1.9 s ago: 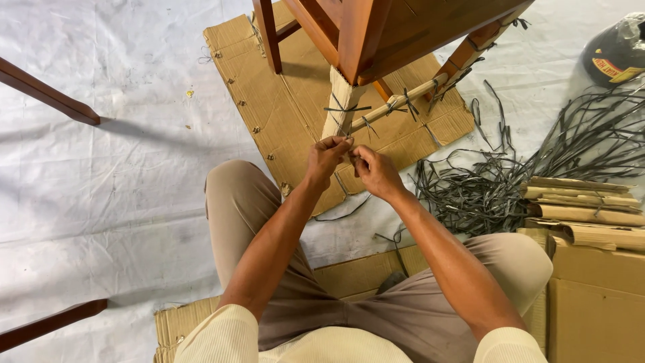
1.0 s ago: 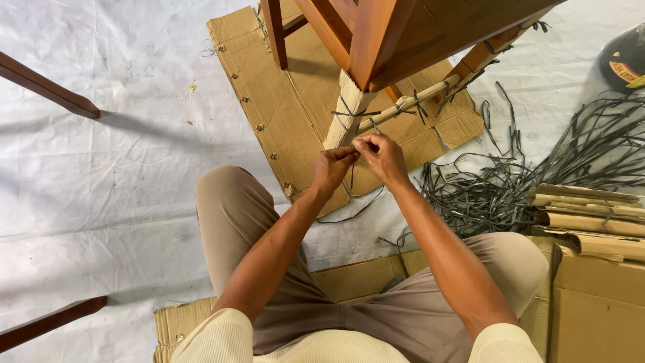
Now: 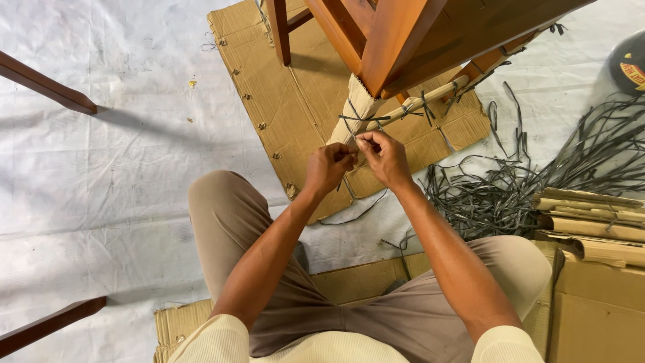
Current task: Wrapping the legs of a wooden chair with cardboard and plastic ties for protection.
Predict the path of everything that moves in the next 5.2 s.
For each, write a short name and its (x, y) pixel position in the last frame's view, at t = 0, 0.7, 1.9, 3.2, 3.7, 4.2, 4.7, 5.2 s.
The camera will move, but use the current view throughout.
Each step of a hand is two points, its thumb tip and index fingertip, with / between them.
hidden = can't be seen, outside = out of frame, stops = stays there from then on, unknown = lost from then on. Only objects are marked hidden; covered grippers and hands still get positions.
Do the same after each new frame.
left hand: (353, 155)/(351, 152) (339, 130)/(347, 138) (348, 146)/(344, 143) (338, 131)/(331, 134) (336, 138)/(344, 133) (332, 137)/(335, 131) (345, 152)/(346, 149) (343, 128)/(343, 137)
right hand: (358, 141)/(359, 139) (359, 141)/(360, 139) (360, 145)/(356, 137) (373, 135)/(378, 133) (372, 137)/(365, 133) (370, 144)/(364, 140) (358, 147)/(351, 140) (357, 146)/(354, 140)

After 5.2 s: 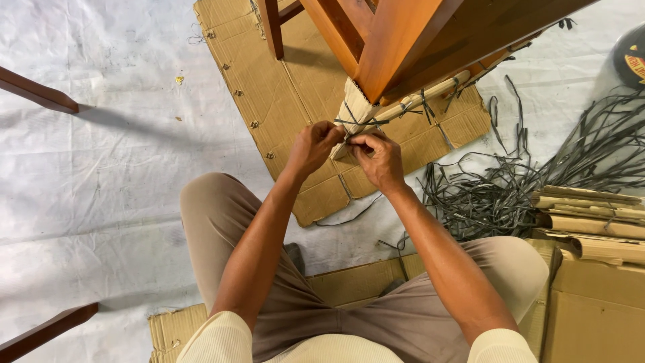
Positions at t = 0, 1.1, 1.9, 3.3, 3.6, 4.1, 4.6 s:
black plastic tie: (347, 139) (348, 135) (346, 136) (344, 132) (346, 135) (347, 138) (362, 136)
left hand: (339, 126)/(340, 135) (346, 129)/(347, 140) (340, 137)/(343, 144) (338, 127)/(338, 122) (343, 128)/(343, 125) (343, 128)/(342, 124) (344, 147)/(341, 142)
right hand: (354, 145)/(351, 139) (353, 140)/(354, 138) (350, 146)/(347, 141) (347, 146)/(352, 146) (343, 148)/(349, 151) (340, 159)/(346, 159) (351, 172)/(352, 168)

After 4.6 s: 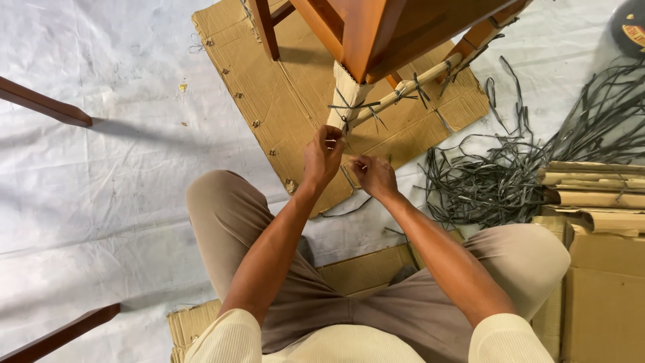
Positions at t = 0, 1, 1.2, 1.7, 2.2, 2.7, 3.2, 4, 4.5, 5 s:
black plastic tie: (358, 208) (358, 208) (358, 208) (389, 197) (409, 191) (456, 146) (421, 206) (413, 136) (366, 116) (342, 114)
left hand: (341, 138)/(338, 134) (359, 228)/(367, 219) (354, 227)/(362, 212) (376, 217)/(378, 207) (403, 216)/(407, 205) (425, 239)/(426, 230) (406, 210)/(408, 190) (298, 133)/(298, 135) (331, 109)/(341, 91) (315, 120)/(317, 123)
right hand: (350, 162)/(352, 159) (389, 213)/(390, 208) (388, 213)/(390, 208) (385, 199)/(386, 205) (410, 172)/(405, 173) (457, 151)/(457, 154) (419, 210)/(418, 200) (427, 138)/(432, 141) (370, 109)/(372, 113) (370, 125)/(369, 128)

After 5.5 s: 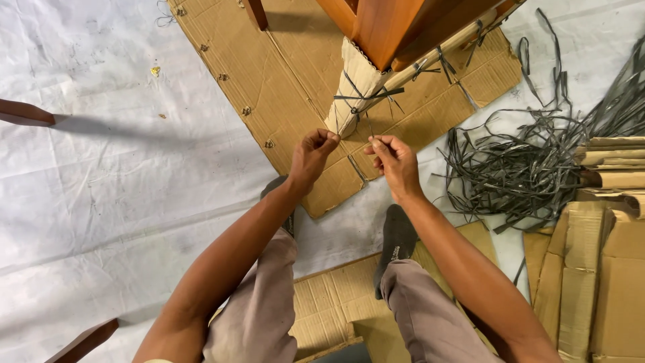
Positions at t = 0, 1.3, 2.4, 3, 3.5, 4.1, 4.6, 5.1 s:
black plastic tie: (352, 123) (353, 140) (350, 149) (346, 129) (349, 130) (345, 127) (350, 118) (348, 119)
left hand: (336, 137)/(336, 140) (351, 150)/(351, 156) (348, 163)/(348, 163) (327, 121)/(341, 126) (340, 127)/(346, 133) (337, 136)/(332, 135) (327, 125)/(316, 132) (326, 127)/(314, 135)
right hand: (375, 142)/(370, 142) (370, 150)/(367, 150) (360, 143)/(351, 134) (354, 138)/(355, 136) (352, 131)/(354, 132) (359, 128)/(359, 123) (372, 118)/(378, 118) (372, 123)/(369, 121)

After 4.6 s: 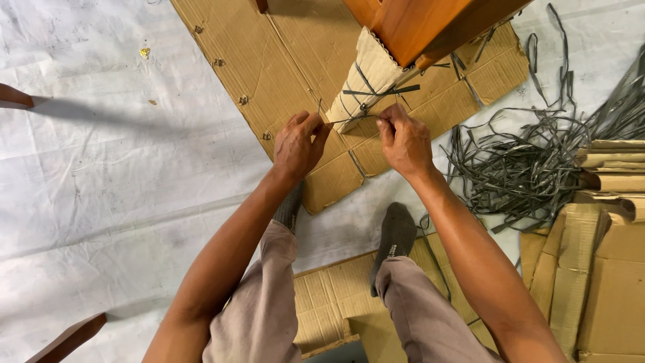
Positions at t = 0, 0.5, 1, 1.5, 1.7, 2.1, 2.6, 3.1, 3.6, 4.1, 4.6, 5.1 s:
black plastic tie: (355, 118) (352, 119) (355, 132) (348, 128) (352, 125) (353, 125) (356, 120) (351, 124) (352, 124) (356, 121) (357, 126) (377, 123)
left hand: (330, 125)/(317, 132) (328, 127)/(316, 135) (355, 155)/(343, 159) (332, 114)/(338, 123) (349, 120)/(347, 125) (349, 121)/(347, 122) (349, 120)/(350, 127) (345, 126)/(348, 132) (345, 127)/(347, 126) (349, 112)/(348, 112) (354, 118)/(351, 116) (366, 148)/(362, 143)
right hand: (378, 119)/(384, 119) (377, 124)/(374, 121) (360, 135)/(353, 127) (355, 132)/(356, 125) (357, 131)/(358, 127) (353, 133)/(355, 130) (360, 126)/(358, 124) (355, 134)/(350, 128) (353, 136)/(347, 132) (355, 132)/(357, 136) (350, 137)/(352, 140) (369, 173)/(368, 173)

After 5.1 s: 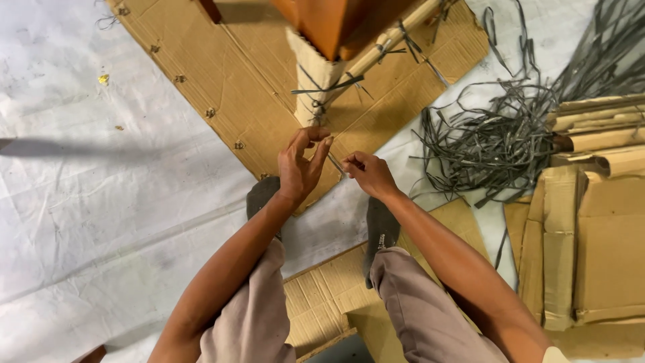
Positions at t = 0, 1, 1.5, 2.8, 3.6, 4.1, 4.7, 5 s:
black plastic tie: hidden (421, 138) (399, 138) (339, 165) (359, 139) (342, 128) (338, 119) (329, 107)
left hand: (328, 139)/(323, 135) (367, 190)/(369, 187) (357, 171)/(353, 157) (339, 166)/(341, 174) (303, 122)/(303, 124) (304, 112)/(303, 116) (307, 105)/(310, 101) (306, 125)/(303, 129)
right hand: (344, 163)/(344, 164) (421, 146)/(427, 132) (397, 144)/(400, 127) (341, 148)/(338, 151) (357, 118)/(349, 116) (342, 120)/(338, 126) (345, 114)/(341, 116) (353, 124)/(350, 127)

